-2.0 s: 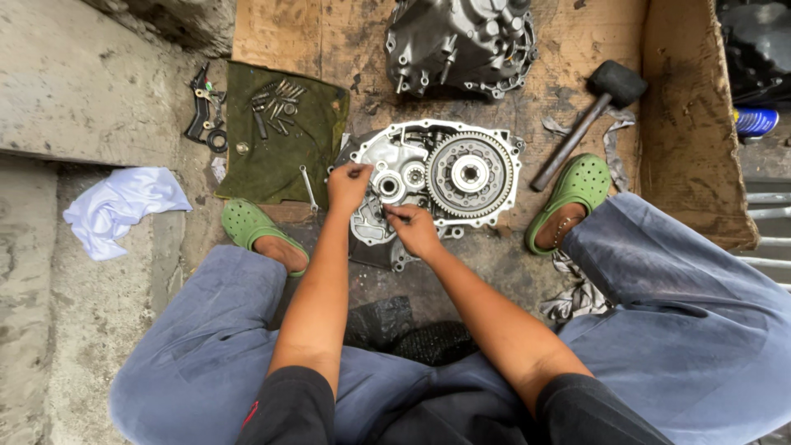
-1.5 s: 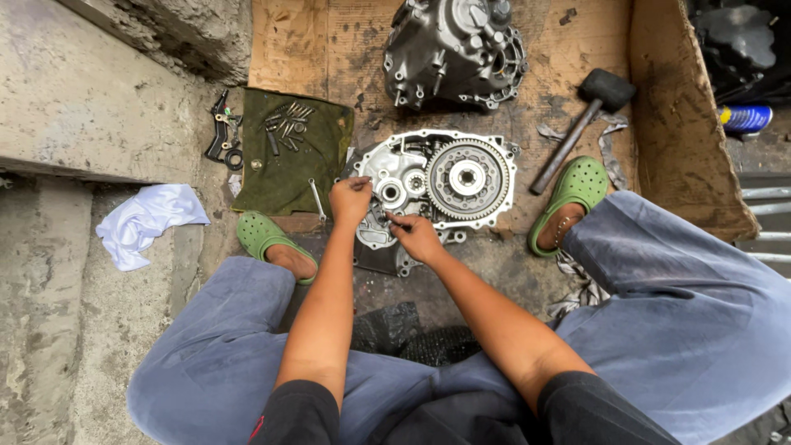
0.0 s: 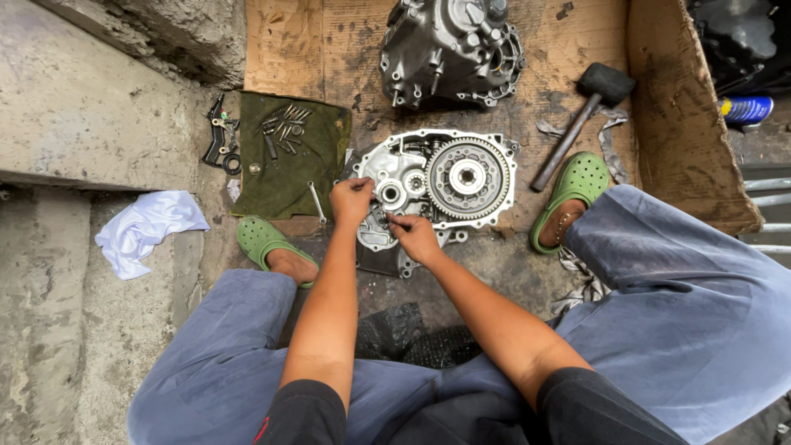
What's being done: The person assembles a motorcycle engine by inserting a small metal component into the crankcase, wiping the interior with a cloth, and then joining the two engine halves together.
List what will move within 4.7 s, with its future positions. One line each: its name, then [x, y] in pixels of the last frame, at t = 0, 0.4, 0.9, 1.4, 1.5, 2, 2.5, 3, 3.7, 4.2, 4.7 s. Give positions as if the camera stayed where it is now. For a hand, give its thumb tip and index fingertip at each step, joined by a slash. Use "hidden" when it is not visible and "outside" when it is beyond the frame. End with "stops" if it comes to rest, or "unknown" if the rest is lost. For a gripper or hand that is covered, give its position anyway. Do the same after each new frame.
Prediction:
left hand: [378, 171]/[374, 170] [366, 166]/[363, 165] [370, 139]/[374, 138] [370, 146]/[373, 146] [363, 147]/[366, 144] [226, 218]/[227, 205] [227, 203]/[228, 180] [222, 205]/[223, 180] [217, 210]/[217, 185] [229, 198]/[227, 177] [232, 200]/[231, 179]
right hand: [383, 219]/[380, 208] [390, 228]/[384, 219] [406, 225]/[402, 199] [487, 217]/[492, 199] [462, 227]/[462, 208] [408, 219]/[388, 194] [403, 223]/[389, 197] [401, 218]/[390, 195] [398, 215]/[391, 196] [394, 215]/[384, 194] [392, 218]/[383, 193]

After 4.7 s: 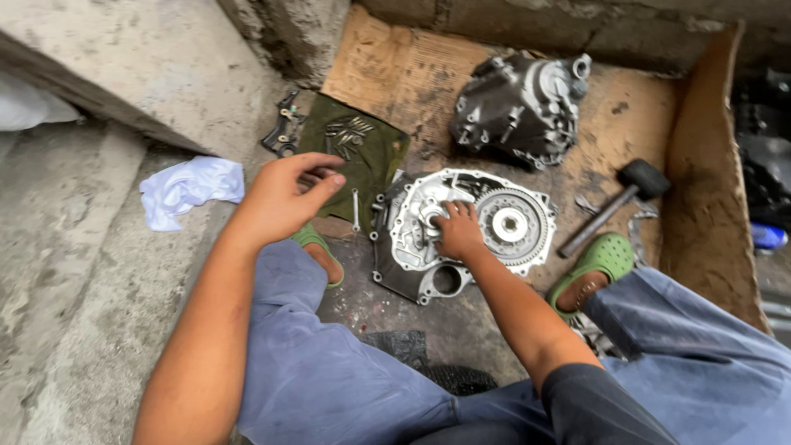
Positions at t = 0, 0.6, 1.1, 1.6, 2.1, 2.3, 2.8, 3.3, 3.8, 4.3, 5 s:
large crumpled grey rag: [598, 338] [598, 338] [598, 338] [598, 338] [598, 338] [598, 338] [598, 338] [598, 338] [598, 338] [598, 338] [648, 353]
left hand: [338, 182]/[338, 163] [335, 184]/[335, 166] [335, 185]/[335, 167] [336, 186]/[336, 167] [337, 186]/[337, 168] [339, 184]/[339, 166] [398, 189]/[392, 176] [492, 225]/[466, 199] [305, 198]/[294, 201] [395, 168]/[391, 161] [400, 158]/[394, 150]
right hand: [435, 245]/[433, 219] [436, 247]/[435, 223] [436, 246]/[435, 223] [436, 246]/[436, 222] [437, 245]/[437, 222] [436, 245]/[435, 221] [518, 193]/[527, 176] [574, 203]/[580, 201] [560, 191]/[566, 185] outside [669, 376]/[676, 381]

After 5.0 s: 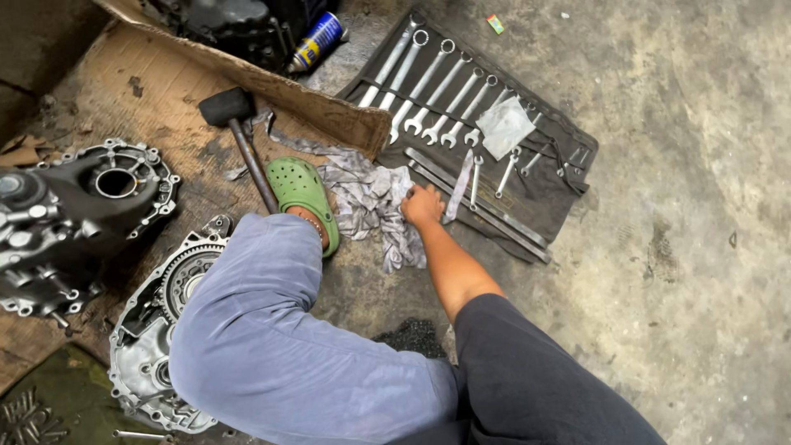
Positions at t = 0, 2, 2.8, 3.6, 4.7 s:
small grey wiping rag: hidden [42, 143] outside outside outside
large crumpled grey rag: [374, 206] [239, 212] stops
right hand: [403, 193]/[412, 185] [92, 228]/[131, 136] outside [40, 376]/[29, 399] outside

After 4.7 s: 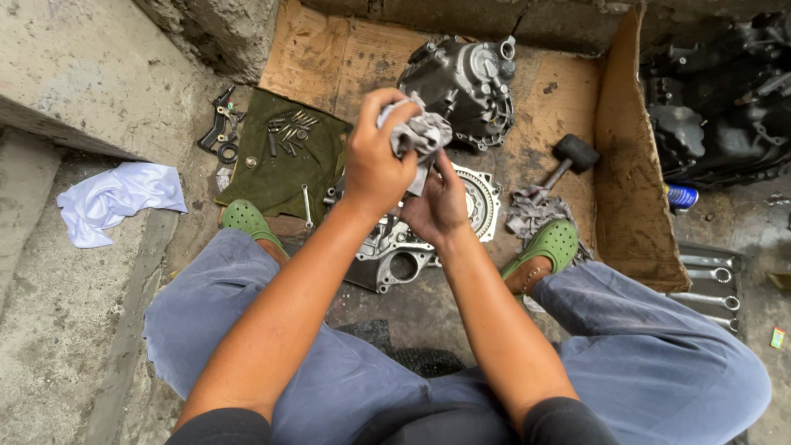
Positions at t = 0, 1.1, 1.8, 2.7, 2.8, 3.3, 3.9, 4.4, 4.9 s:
small grey wiping rag: [418, 133] [388, 187] [392, 202] [396, 206] [399, 196] [473, 173] [470, 209] stops
small dark metal component: hidden hidden hidden hidden hidden hidden [407, 242] [403, 240] [392, 232]
left hand: [406, 148]/[412, 117] [279, 196]/[278, 158] [271, 201]/[270, 161] [285, 206]/[281, 169] [285, 207]/[282, 170] [294, 195]/[291, 161] [303, 206]/[300, 167] [280, 213]/[272, 174] [276, 215]/[271, 178]
right hand: [444, 147]/[403, 141] [391, 200]/[389, 183] [397, 207]/[386, 193] [405, 212]/[387, 202] [407, 204]/[394, 191] [472, 185]/[471, 167] [410, 247]/[414, 243] [403, 244]/[407, 239] [392, 236]/[392, 230]

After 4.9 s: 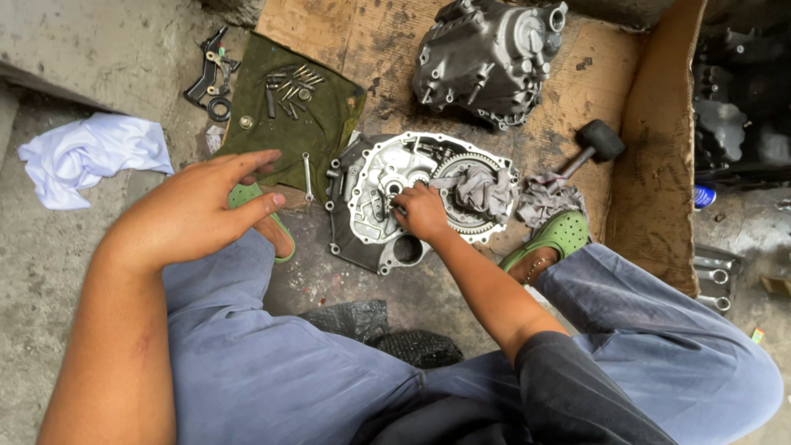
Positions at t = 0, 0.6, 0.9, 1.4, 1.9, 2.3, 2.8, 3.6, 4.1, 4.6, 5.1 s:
small dark metal component: [395, 208] [399, 204] [398, 200] [395, 193] [395, 193] [393, 192] [394, 191] [394, 192] [397, 189] [404, 178] [416, 169]
right hand: [395, 213]/[395, 206] [400, 206]/[400, 202] [401, 205]/[401, 199] [402, 205]/[396, 193] [402, 204]/[395, 190] [401, 206]/[394, 190] [402, 205]/[393, 191] [400, 203]/[393, 190] [399, 197]/[396, 189] [399, 181]/[402, 178] [403, 169]/[406, 168]

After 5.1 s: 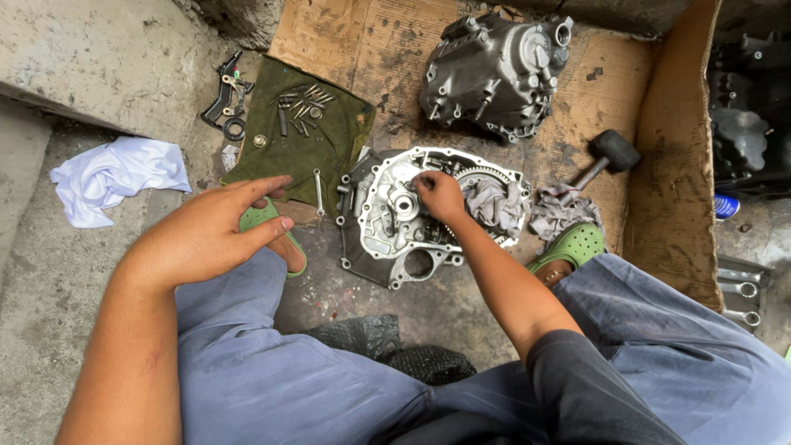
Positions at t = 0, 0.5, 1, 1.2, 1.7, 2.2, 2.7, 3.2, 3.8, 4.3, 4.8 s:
small dark metal component: [426, 184] [418, 197] [405, 203] [406, 205] [404, 208] stops
right hand: [413, 185]/[416, 183] [407, 202]/[410, 197] [411, 214]/[403, 204] stops

